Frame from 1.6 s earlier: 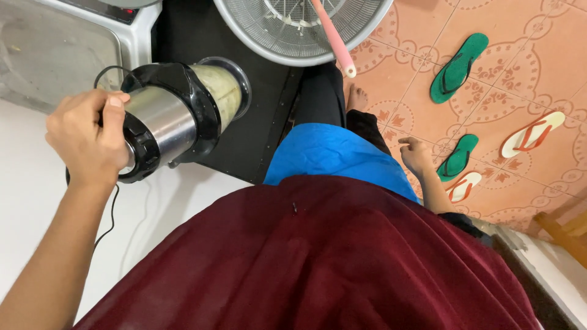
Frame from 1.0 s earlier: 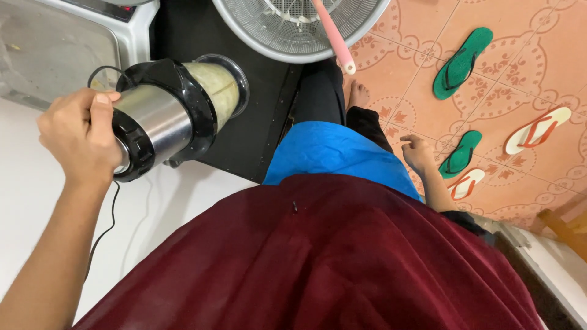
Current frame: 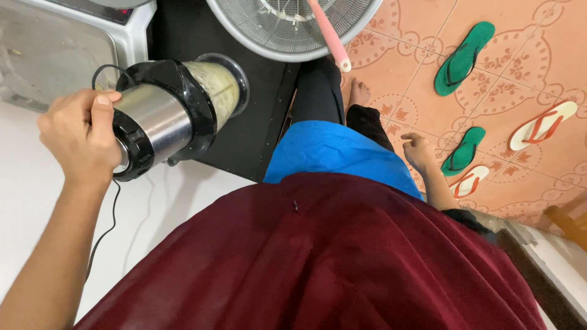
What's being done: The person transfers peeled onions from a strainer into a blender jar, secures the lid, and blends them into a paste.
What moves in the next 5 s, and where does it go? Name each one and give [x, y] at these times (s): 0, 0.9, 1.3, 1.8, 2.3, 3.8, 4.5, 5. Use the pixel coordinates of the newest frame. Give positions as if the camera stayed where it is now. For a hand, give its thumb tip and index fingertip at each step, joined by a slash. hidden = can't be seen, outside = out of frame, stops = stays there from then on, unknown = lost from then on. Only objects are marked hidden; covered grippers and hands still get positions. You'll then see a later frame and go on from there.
left hand: [97, 97]/[118, 99] [115, 99]/[128, 99] [107, 91]/[126, 105] [101, 88]/[126, 93] [96, 85]/[123, 90] [84, 88]/[117, 89] [83, 84]/[117, 90] [83, 83]/[114, 86]
right hand: [411, 145]/[402, 139] [405, 133]/[397, 128] [400, 133]/[393, 127] [405, 134]/[398, 129] [409, 136]/[401, 131] stops

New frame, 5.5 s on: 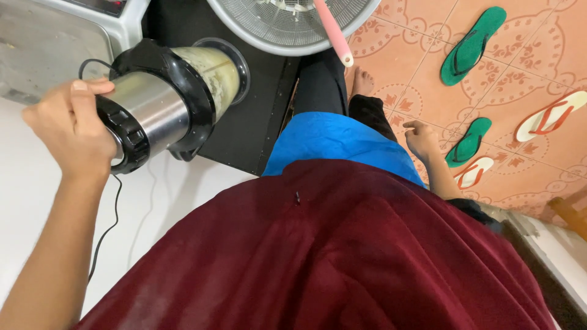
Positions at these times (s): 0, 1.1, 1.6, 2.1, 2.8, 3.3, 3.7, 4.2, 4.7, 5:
steel and black blender motor unit: [140, 118] [143, 116] [134, 106] [134, 106] [134, 106] [134, 106] [145, 110] [106, 146] [199, 238] [221, 202]
left hand: [79, 83]/[112, 85] [163, 144]/[111, 98] [52, 44]/[55, 33] [68, 35]/[78, 61] [63, 37]/[85, 71] [23, 116]/[27, 111] [202, 152]/[100, 116] [175, 158]/[50, 148] [242, 216]/[185, 243] [251, 183]/[211, 211]
right hand: [413, 131]/[404, 126] [403, 119]/[392, 115] [256, 86]/[250, 81] [211, 86]/[218, 47] [217, 73]/[217, 48] [224, 83]/[224, 50] [205, 137]/[148, 60] [174, 162]/[97, 73] [223, 242]/[176, 208] [242, 200]/[211, 178]

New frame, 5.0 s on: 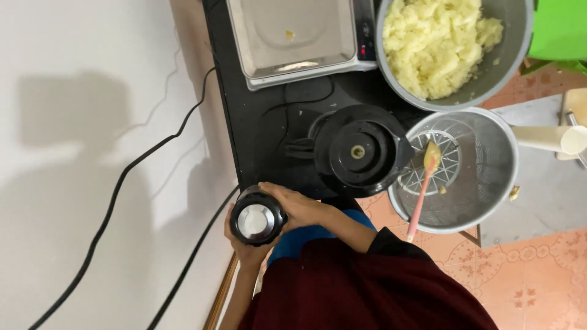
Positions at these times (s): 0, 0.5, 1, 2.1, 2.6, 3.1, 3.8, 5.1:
steel and black blender motor unit: [256, 217] [254, 178] stops
black blender lid: [358, 151] [358, 151] [358, 151] [354, 147] [364, 147] [526, 184] [452, 167] [452, 167]
olive blade shaft with steel blades: hidden hidden hidden hidden hidden [360, 149] [360, 149] [345, 140]
left hand: [277, 223]/[226, 208] [272, 193]/[229, 166] [264, 187]/[233, 164] [332, 145]/[307, 131] [332, 147]/[306, 129] [321, 146]/[317, 141] [301, 166]/[297, 159] [306, 160]/[303, 137]
right hand: [275, 236]/[262, 187] [265, 198]/[264, 153] [293, 194]/[292, 169] [385, 150]/[399, 143] [388, 149]/[418, 140] [554, 213]/outside [419, 175]/[439, 166] [364, 153]/[360, 157]

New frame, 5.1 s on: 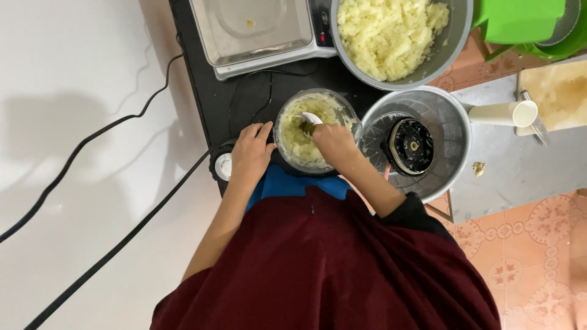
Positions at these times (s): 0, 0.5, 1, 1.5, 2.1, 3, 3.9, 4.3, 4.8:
olive blade shaft with steel blades: [310, 125] [327, 138] [324, 152] [330, 157] [342, 157] [347, 158] [352, 155] [346, 158] [340, 156]
left hand: [273, 144]/[269, 123] [275, 145]/[270, 124] [274, 146]/[269, 123] [279, 140]/[276, 125] [300, 128]/[299, 132] [296, 137]/[292, 136] [293, 138]/[301, 102] [288, 141]/[321, 135] [321, 114]/[323, 117]
right hand: [329, 137]/[325, 141] [353, 162]/[353, 149] [353, 174]/[354, 162] [356, 183]/[356, 174] [372, 188]/[366, 178] [372, 183]/[373, 173] [380, 179]/[378, 170] [367, 182]/[370, 170] [364, 179]/[363, 165]

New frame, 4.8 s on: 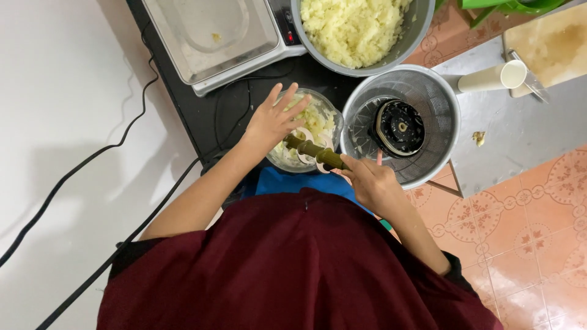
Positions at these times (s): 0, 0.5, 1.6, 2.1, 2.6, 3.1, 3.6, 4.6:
clear blender jar: [301, 130] [301, 130] [301, 130] [301, 130] [301, 130] [301, 130] [297, 134] [311, 142]
olive blade shaft with steel blades: [317, 152] [327, 151] [348, 151] [345, 149] [418, 130] [402, 130] [395, 127] [390, 129]
left hand: [298, 114]/[300, 117] [282, 122]/[304, 123] [288, 123]/[283, 125] [289, 137]/[284, 144] [276, 142]/[277, 141] [256, 142]/[262, 128] [261, 156]/[256, 154] [277, 163]/[267, 168]
right hand: [346, 171]/[342, 157] [351, 170]/[350, 157] [385, 177]/[384, 164] [381, 171]/[374, 161] [436, 155]/[438, 149] [407, 153]/[416, 147] [397, 152]/[397, 143] [300, 140]/[303, 139]

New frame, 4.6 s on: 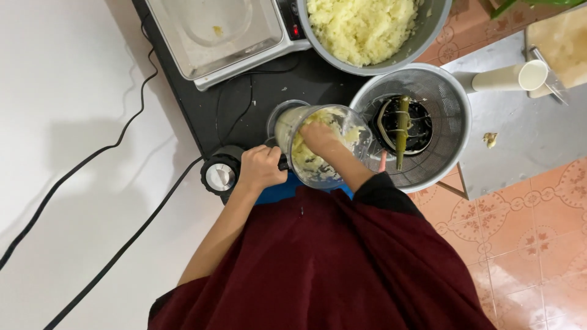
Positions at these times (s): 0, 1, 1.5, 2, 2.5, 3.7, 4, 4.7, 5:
left hand: [281, 162]/[271, 167] [290, 159]/[278, 166] [296, 161]/[279, 168] [292, 161]/[280, 167] [291, 160]/[281, 164] [282, 162]/[274, 164] [279, 162]/[272, 165] [291, 161]/[280, 168] [288, 162]/[279, 169]
right hand: [306, 137]/[310, 136] [316, 138]/[317, 137] [309, 140]/[311, 141] [342, 149]/[332, 141] [364, 137]/[361, 149] [430, 166]/[429, 164] [437, 166]/[434, 164] [311, 151]/[314, 152] [309, 159]/[303, 154]

